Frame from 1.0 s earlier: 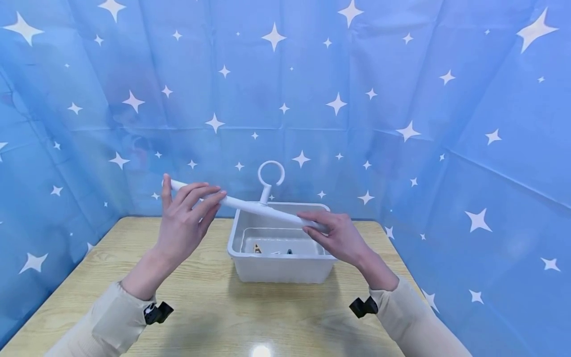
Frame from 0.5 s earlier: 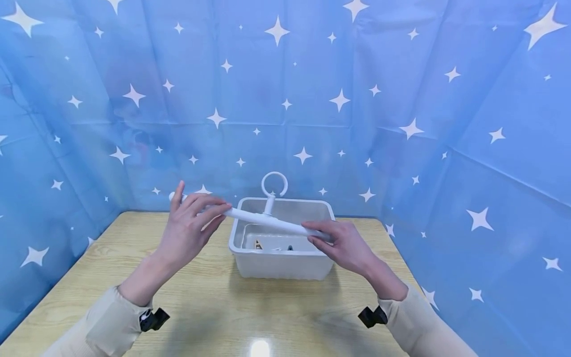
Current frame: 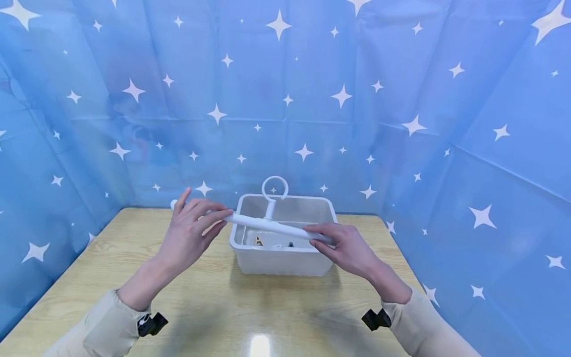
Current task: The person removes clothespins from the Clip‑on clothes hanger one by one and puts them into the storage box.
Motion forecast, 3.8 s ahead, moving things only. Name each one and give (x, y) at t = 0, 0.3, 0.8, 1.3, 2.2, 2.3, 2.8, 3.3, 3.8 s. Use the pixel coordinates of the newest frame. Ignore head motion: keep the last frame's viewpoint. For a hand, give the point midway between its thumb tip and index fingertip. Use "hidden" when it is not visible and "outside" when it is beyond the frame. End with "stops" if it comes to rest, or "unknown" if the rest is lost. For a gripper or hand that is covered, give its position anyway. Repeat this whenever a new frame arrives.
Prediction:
white clip-on clothes hanger: (267, 225) (268, 229) (269, 244) (269, 256) (270, 289) (270, 292) (270, 305) (271, 312) (271, 318)
left hand: (234, 220) (235, 226) (238, 241) (239, 255) (239, 294) (239, 298) (240, 311) (241, 316) (242, 322)
right hand: (315, 237) (316, 242) (317, 253) (318, 262) (319, 294) (319, 297) (320, 310) (320, 316) (319, 322)

